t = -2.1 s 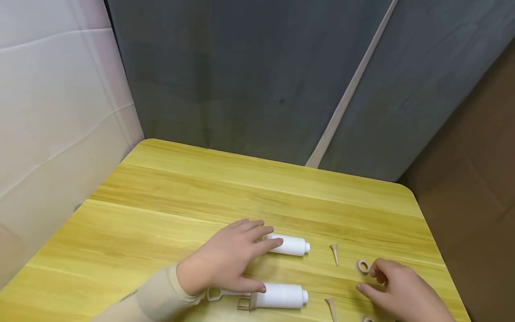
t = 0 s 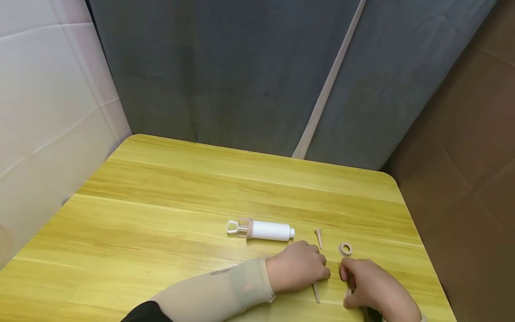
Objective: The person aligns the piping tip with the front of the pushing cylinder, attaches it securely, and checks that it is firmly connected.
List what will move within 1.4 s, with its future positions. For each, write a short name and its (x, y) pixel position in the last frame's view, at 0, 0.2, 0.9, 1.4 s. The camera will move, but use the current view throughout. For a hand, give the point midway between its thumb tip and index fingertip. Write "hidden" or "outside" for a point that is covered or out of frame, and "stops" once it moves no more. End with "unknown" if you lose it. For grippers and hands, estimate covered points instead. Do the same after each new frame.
long beige piping tip: (316, 292) (316, 292) (319, 291) (326, 283)
beige screw ring: (350, 293) (350, 293) (350, 285) (350, 279)
right hand: (337, 291) (336, 290) (334, 291) (338, 280)

